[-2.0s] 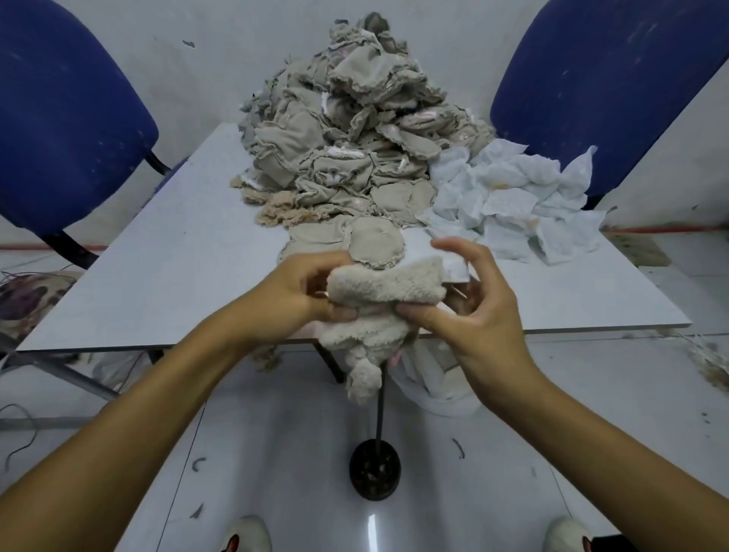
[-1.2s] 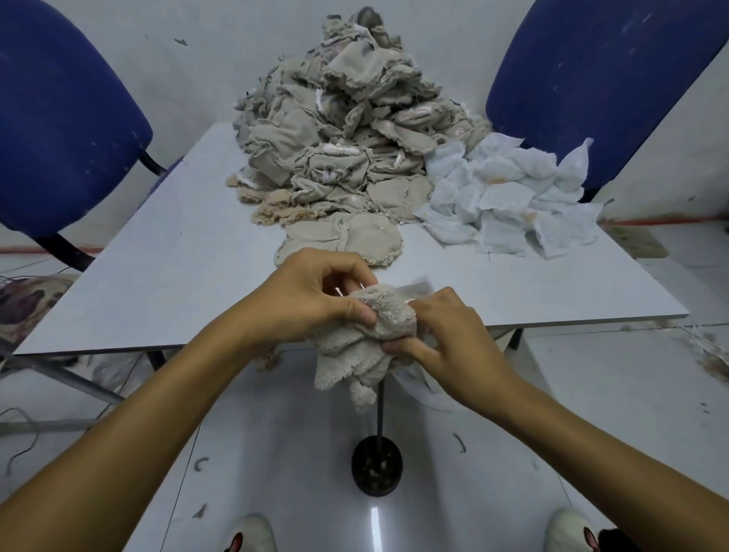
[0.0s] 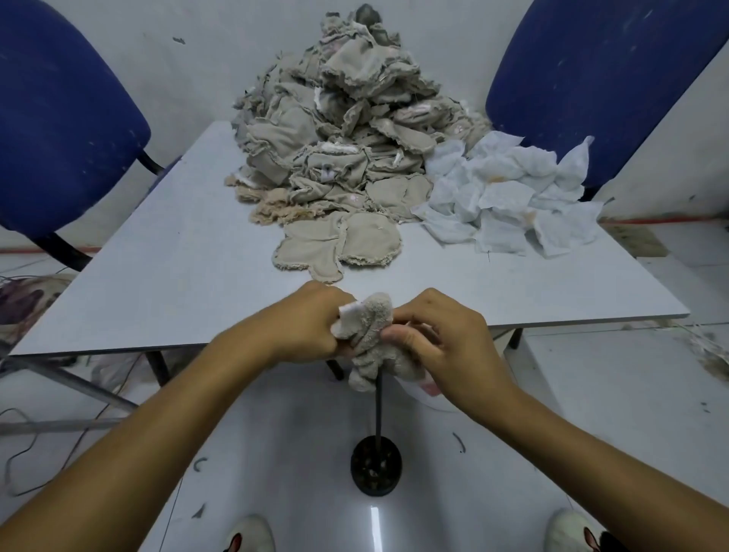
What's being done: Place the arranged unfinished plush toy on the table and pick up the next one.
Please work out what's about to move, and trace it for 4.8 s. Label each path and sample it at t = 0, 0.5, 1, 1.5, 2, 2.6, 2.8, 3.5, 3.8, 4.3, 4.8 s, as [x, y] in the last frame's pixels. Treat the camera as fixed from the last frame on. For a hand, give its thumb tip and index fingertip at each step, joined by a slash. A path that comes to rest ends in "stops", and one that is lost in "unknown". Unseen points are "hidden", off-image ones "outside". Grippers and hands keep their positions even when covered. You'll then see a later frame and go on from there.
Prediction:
beige plush toy skin with pink hat: [376, 339] [366, 271] [385, 285] [407, 277] [390, 306] [369, 301] [370, 303] [369, 298] [383, 291] stops
small white fabric pouch: [450, 230] [450, 230] [450, 230] [438, 235] [423, 246] [414, 270] [412, 272] [409, 267] [421, 259] [422, 263] [416, 261]
left hand: [350, 341]/[342, 329] [348, 249]/[351, 244] [390, 273]/[393, 269] [407, 247]/[400, 248] [392, 263]/[392, 271] [380, 258]/[385, 244] [381, 258]/[385, 247] [385, 257]/[385, 250] [398, 247]/[400, 240] [389, 254]/[395, 246] [396, 250]/[400, 245]
right hand: [382, 330]/[385, 323] [412, 294]/[422, 230] [436, 280]/[407, 262] [456, 244]/[458, 234] [404, 256]/[415, 230] [407, 284]/[401, 261] [403, 286]/[399, 263] [400, 277]/[387, 265] [399, 269]/[405, 255] [401, 262]/[402, 262] [407, 268]/[398, 258]

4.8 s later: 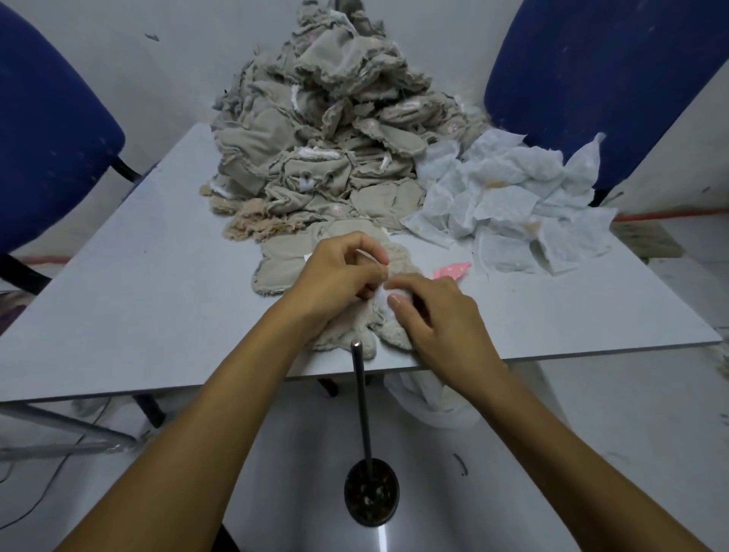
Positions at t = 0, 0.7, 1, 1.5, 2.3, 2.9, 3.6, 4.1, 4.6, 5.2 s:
beige plush toy skin with pink hat: [364, 316] [360, 324] [374, 320] [383, 315] [394, 316] [393, 301] [394, 290] [402, 288] [406, 298] [389, 292]
small white fabric pouch: [396, 297] [391, 300] [406, 302] [415, 295] [413, 288] hidden hidden hidden hidden hidden
left hand: [381, 272]/[384, 267] [372, 287]/[368, 291] [392, 274]/[385, 281] [393, 279]/[389, 289] [398, 274]/[401, 283] [390, 277]/[391, 239] [389, 261]/[391, 240] [396, 261]/[409, 228] [405, 304]/[427, 240] [394, 272]/[403, 250]
right hand: [392, 295]/[383, 282] [376, 302]/[389, 286] [391, 297]/[392, 284] [398, 290]/[413, 284] [401, 284]/[401, 285] [407, 290]/[395, 262] [395, 283]/[412, 244] [415, 279]/[417, 233] [433, 287]/[430, 231] [379, 275]/[407, 242]

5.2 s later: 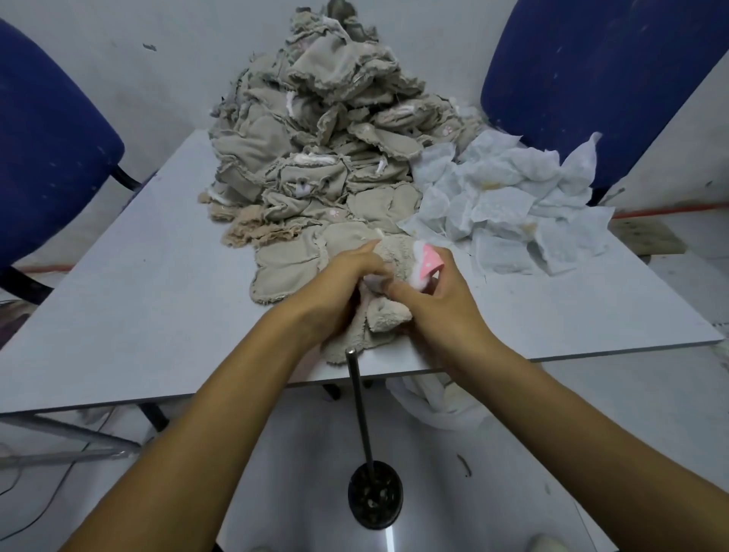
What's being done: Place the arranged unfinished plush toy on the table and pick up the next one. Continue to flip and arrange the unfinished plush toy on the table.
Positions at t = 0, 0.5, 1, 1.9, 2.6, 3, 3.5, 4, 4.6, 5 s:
beige plush toy skin with pink hat: [385, 296] [389, 289] [390, 280] [420, 202] [441, 228] [437, 542] stops
beige plush toy skin with pink hat: [308, 257] [308, 257] [308, 257] [308, 257] [308, 257] [345, 274] [377, 354] [398, 327] [398, 305] [394, 292]
left hand: [390, 276]/[400, 253] [384, 258]/[391, 230] [383, 268]/[391, 199] [365, 192]/[356, 166] [326, 155]/[345, 159] [374, 282]/[360, 239] [356, 276]/[356, 254] [412, 287]/[407, 273] [421, 293]/[407, 298] [401, 264]/[393, 278]
right hand: [375, 279]/[402, 246] [398, 270]/[392, 251] [405, 251]/[389, 233] [455, 174]/[452, 154] [476, 160]/[462, 153] [416, 265]/[405, 260] [382, 295]/[362, 280] [394, 313]/[411, 292] [414, 280]/[413, 291] [382, 294]/[396, 301]

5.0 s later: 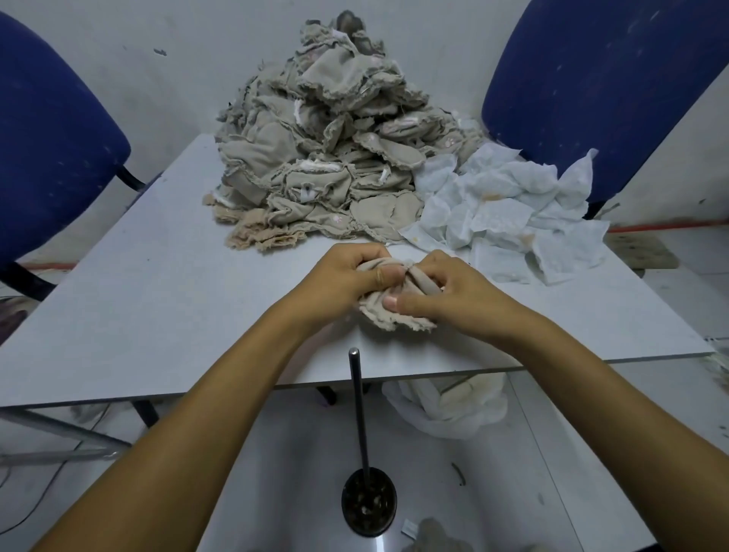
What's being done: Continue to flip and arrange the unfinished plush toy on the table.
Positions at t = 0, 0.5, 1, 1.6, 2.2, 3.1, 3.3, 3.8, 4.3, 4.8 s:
beige plush toy skin with pink hat: [396, 296] [392, 307] [371, 308] [367, 371] [361, 307] [360, 362] [348, 302] [366, 327] [359, 372] [389, 284]
left hand: [403, 269]/[395, 283] [382, 300]/[368, 300] [356, 319]/[339, 313] [350, 401]/[337, 395] [353, 328]/[340, 319] [347, 400]/[338, 380] [339, 338]/[322, 312] [333, 350]/[326, 358] [343, 415]/[340, 413] [382, 277]/[375, 275]
right hand: [384, 298]/[397, 306] [388, 282]/[405, 325] [380, 330]/[374, 314] [384, 396]/[391, 385] [390, 306]/[399, 313] [376, 375]/[391, 372] [362, 311]/[369, 306] [388, 341]/[395, 343] [368, 409]/[377, 410] [395, 300]/[416, 291]

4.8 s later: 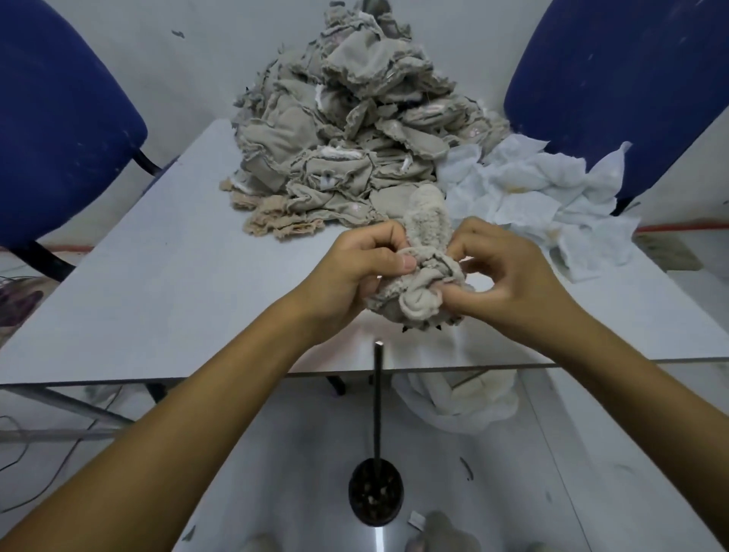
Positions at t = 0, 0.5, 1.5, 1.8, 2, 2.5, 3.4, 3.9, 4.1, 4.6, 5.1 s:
beige plush toy skin with pink hat: [419, 273] [423, 289] [395, 308] [413, 307] [407, 309] [399, 308] [396, 297] [391, 305] [402, 303] [412, 308] [422, 306]
left hand: [409, 266]/[402, 264] [404, 289]/[410, 268] [394, 285]/[382, 286] [423, 294]/[402, 294] [411, 292]/[398, 293] [398, 287]/[388, 291] [394, 282]/[382, 283] [367, 301]/[355, 297] [378, 289]/[376, 286] [389, 315]/[402, 299] [398, 309]/[411, 306]
right hand: [421, 291]/[443, 282] [425, 275]/[439, 285] [409, 309]/[414, 314] [414, 290]/[443, 309] [415, 298]/[438, 308] [407, 299]/[423, 316] [393, 306]/[415, 315] [384, 303]/[411, 325] [399, 297]/[428, 315] [417, 316]/[418, 311] [425, 306]/[427, 302]

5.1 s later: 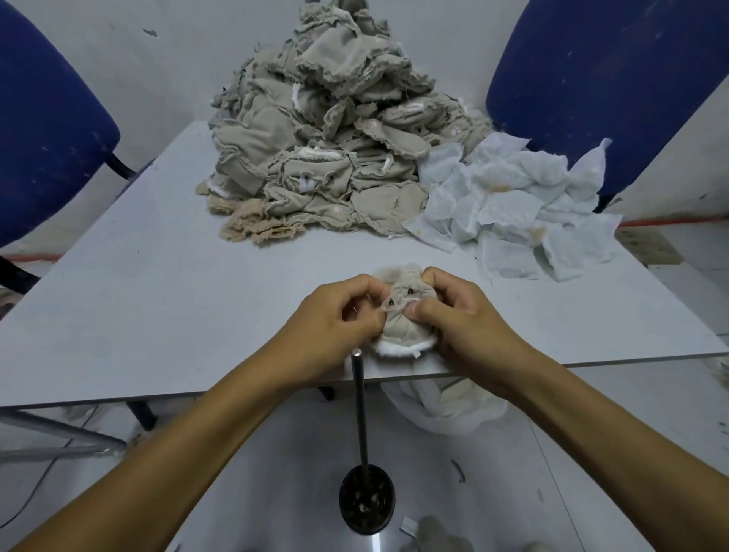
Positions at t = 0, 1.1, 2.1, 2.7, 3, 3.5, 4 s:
beige plush toy skin with pink hat: [404, 312] [376, 315] [375, 309] [371, 303] [379, 299] [373, 299] [392, 268]
left hand: [380, 315]/[393, 312] [391, 296]/[373, 295] [376, 296]/[365, 293] [361, 297]/[354, 299] [362, 309]/[365, 300] [344, 295]/[331, 297] [381, 289]/[385, 254]
right hand: [407, 312]/[409, 308] [379, 334]/[376, 305] [378, 300]/[390, 313] [358, 328]/[377, 319] [379, 291]/[394, 310] [362, 322]/[374, 326] [396, 290]/[422, 308]

